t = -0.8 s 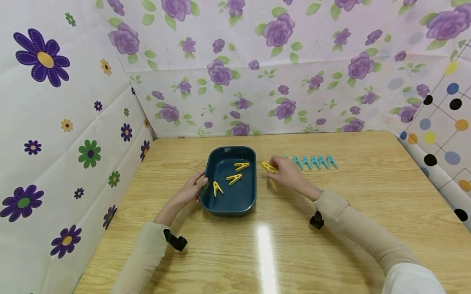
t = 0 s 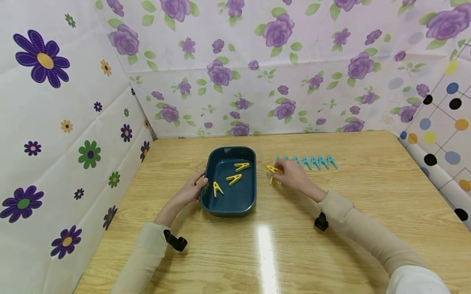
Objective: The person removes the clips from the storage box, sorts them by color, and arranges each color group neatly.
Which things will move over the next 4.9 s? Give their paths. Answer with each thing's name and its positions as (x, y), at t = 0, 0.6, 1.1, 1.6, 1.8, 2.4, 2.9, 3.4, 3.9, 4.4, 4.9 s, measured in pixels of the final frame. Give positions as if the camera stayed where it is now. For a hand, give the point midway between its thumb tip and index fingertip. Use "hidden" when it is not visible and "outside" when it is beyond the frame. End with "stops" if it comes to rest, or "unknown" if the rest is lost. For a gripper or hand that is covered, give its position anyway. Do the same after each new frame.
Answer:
yellow clothespin: (274, 170) (281, 169) (289, 170) (292, 172) (293, 174) stops
right hand: (270, 171) (278, 171) (285, 173) (290, 177) (290, 178) (290, 178) (292, 173) (284, 166) (277, 165) (270, 165) (260, 160)

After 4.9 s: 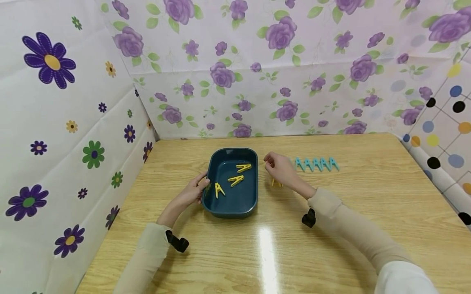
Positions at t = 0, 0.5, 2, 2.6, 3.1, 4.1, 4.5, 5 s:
yellow clothespin: (219, 190) (219, 190) (219, 190) (219, 190) (217, 188) (223, 191) (224, 189) (226, 179)
right hand: (262, 162) (253, 161) (227, 182) (216, 190) (215, 199) (225, 193) (226, 191) (226, 181)

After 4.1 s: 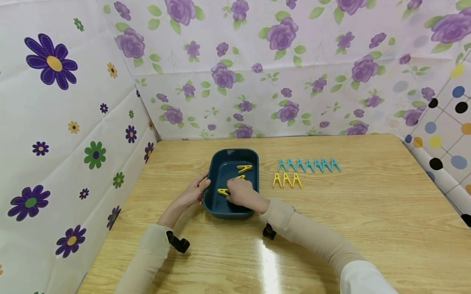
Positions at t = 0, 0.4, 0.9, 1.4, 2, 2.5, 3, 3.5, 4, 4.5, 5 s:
yellow clothespin: (224, 192) (225, 190) (227, 180) (231, 173) (238, 169) (245, 166) (253, 164) (263, 163) (271, 166) (278, 168) (292, 169)
right hand: (226, 194) (227, 191) (226, 182) (230, 175) (238, 171) (245, 169) (253, 166) (260, 166) (268, 171) (275, 172) (289, 174)

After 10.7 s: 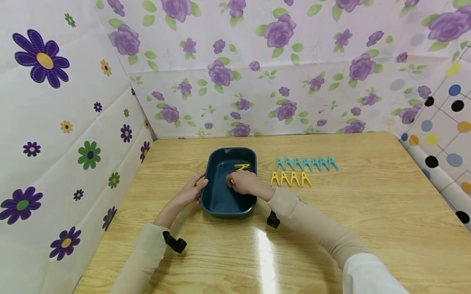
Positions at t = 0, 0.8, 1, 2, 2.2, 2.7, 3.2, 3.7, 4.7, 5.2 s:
yellow clothespin: (232, 181) (235, 173) (239, 171) (255, 165) (260, 165) (274, 168) (291, 168) (304, 169) (316, 175) (314, 180)
right hand: (229, 185) (233, 172) (237, 171) (252, 167) (255, 168) (269, 170) (287, 171) (300, 173) (312, 180) (313, 174)

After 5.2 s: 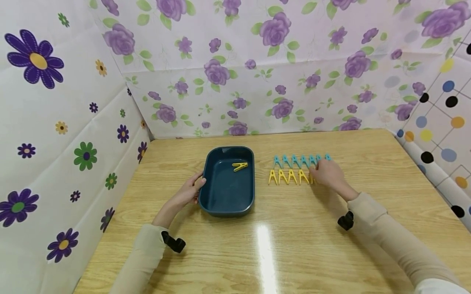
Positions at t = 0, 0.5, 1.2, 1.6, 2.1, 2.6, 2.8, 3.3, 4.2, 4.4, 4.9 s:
yellow clothespin: (240, 166) (240, 166) (240, 166) (240, 166) (240, 166) (240, 166) hidden hidden (230, 174) (231, 172) (230, 170)
right hand: (310, 172) (296, 159) (273, 154) (256, 153) (240, 156) (228, 165) (228, 166) (226, 166) (224, 176) (227, 173) (230, 176)

